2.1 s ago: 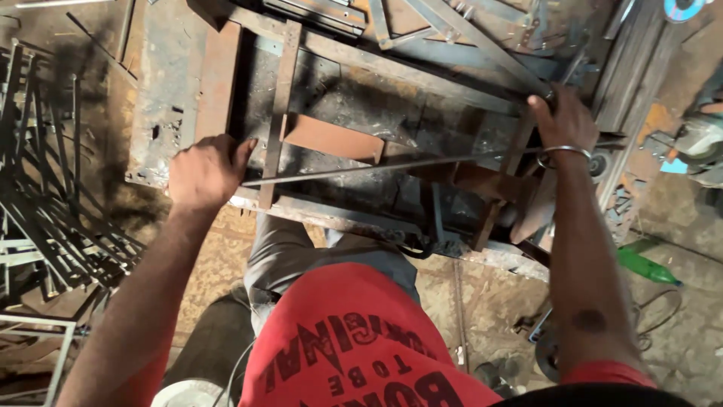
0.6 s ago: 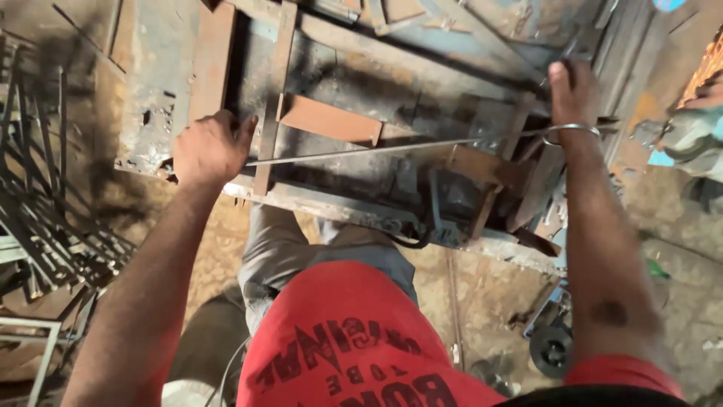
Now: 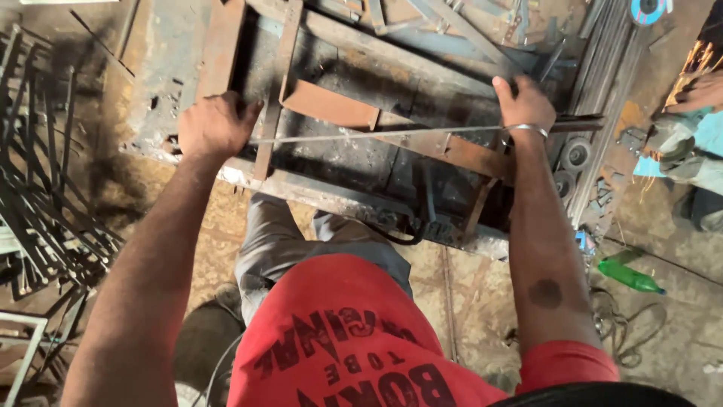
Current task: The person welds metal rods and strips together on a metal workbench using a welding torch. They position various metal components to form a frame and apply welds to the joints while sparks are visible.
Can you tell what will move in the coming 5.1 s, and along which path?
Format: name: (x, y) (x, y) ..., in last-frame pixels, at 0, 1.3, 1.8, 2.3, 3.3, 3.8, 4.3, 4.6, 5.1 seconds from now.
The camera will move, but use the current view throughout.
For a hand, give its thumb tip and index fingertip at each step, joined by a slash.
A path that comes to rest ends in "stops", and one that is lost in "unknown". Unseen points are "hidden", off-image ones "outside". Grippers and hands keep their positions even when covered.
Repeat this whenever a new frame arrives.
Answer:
long flat steel strip: (384, 133) (394, 127) (394, 128) (402, 126) (388, 138) (393, 150) (393, 141) (386, 119) (357, 160)
short steel strip with end pin: hidden outside outside outside outside outside outside outside (252, 31)
left hand: (259, 104)/(236, 112) (258, 104)/(239, 113) (262, 108)/(244, 115) (263, 111)/(247, 118) outside outside outside (17, 48)/(28, 66) (241, 120)/(245, 124)
right hand: (498, 79)/(517, 76) (506, 67)/(520, 70) (508, 68)/(521, 72) (509, 65)/(525, 67) (440, 70)/(456, 76) (440, 87)/(456, 99) (437, 82)/(455, 92) (429, 61)/(448, 69) (227, 30)/(234, 32)

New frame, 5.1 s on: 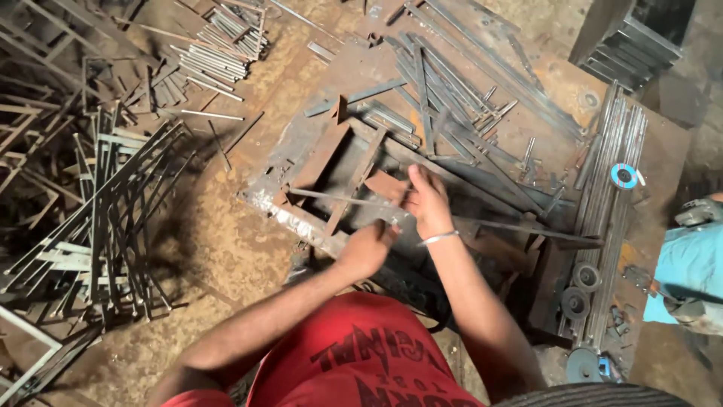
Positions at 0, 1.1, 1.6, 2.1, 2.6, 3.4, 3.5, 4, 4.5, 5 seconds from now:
short steel strip with end pin: (416, 175) (409, 229) (405, 218) (403, 213) (410, 215) (412, 207) (412, 205) (409, 206) (411, 210) (410, 204)
left hand: (394, 224)/(384, 227) (395, 180)/(395, 181) (394, 178)/(393, 181) (390, 175)/(391, 176) (421, 270)/(428, 243) (435, 263)/(431, 240) (435, 263)/(432, 239) (437, 265)/(430, 241) (428, 292)/(436, 256) (427, 290)/(434, 255)
right hand: (415, 171)/(410, 172) (438, 311)/(445, 308) (440, 295)/(445, 300) (439, 290)/(446, 294) (442, 296)/(449, 298) (473, 293)/(475, 285) (464, 296)/(464, 288) (451, 293)/(452, 288) (451, 297)/(455, 290) (434, 310)/(455, 294)

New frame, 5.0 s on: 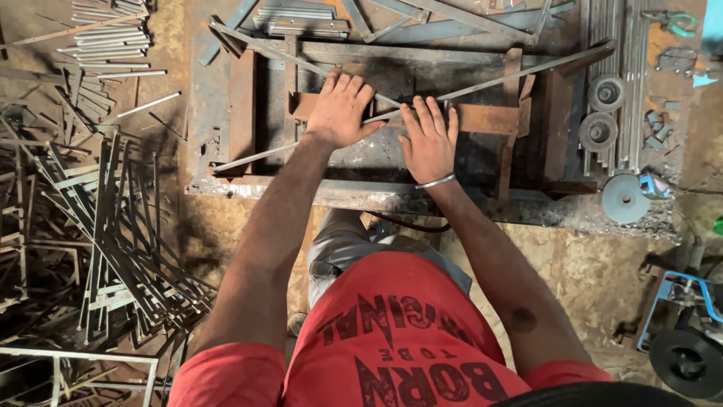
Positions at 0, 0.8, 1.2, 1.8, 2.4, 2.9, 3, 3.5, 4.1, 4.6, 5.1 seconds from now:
left hand: (382, 125)/(363, 89) (380, 124)/(364, 89) (379, 124)/(364, 87) (378, 127)/(361, 89) (381, 125)/(359, 89) (377, 98)/(360, 85) (377, 98)/(360, 86) (378, 101)/(357, 82) (374, 100)/(355, 83) (371, 95)/(354, 82) (368, 91)/(353, 83)
right hand: (400, 137)/(404, 106) (398, 138)/(405, 103) (398, 139)/(402, 108) (395, 136)/(402, 109) (393, 140)/(398, 106) (390, 141)/(396, 105) (389, 141)/(395, 105) (387, 139)/(394, 106) (386, 136)/(391, 107) (386, 134)/(391, 106) (385, 145)/(395, 103)

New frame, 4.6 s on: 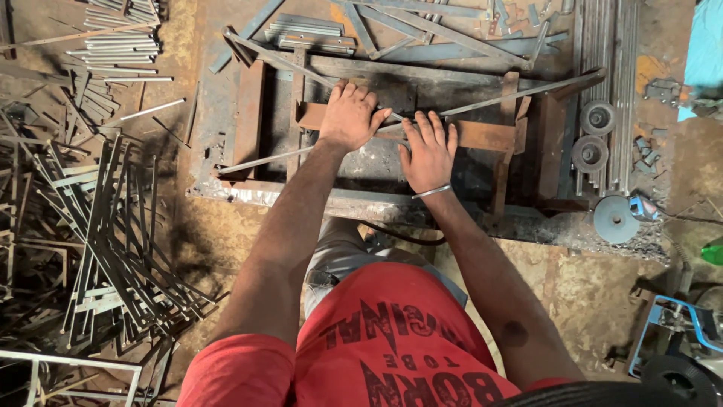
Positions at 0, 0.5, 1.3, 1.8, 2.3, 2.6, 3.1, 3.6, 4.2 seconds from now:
right hand: (401, 147)/(406, 121) (400, 158)/(410, 118) (400, 152)/(404, 117) (399, 149)/(403, 115) (397, 151)/(409, 114) (400, 148)/(404, 114) (398, 148)/(406, 114) (461, 218)/(470, 209) (429, 176)/(446, 160)

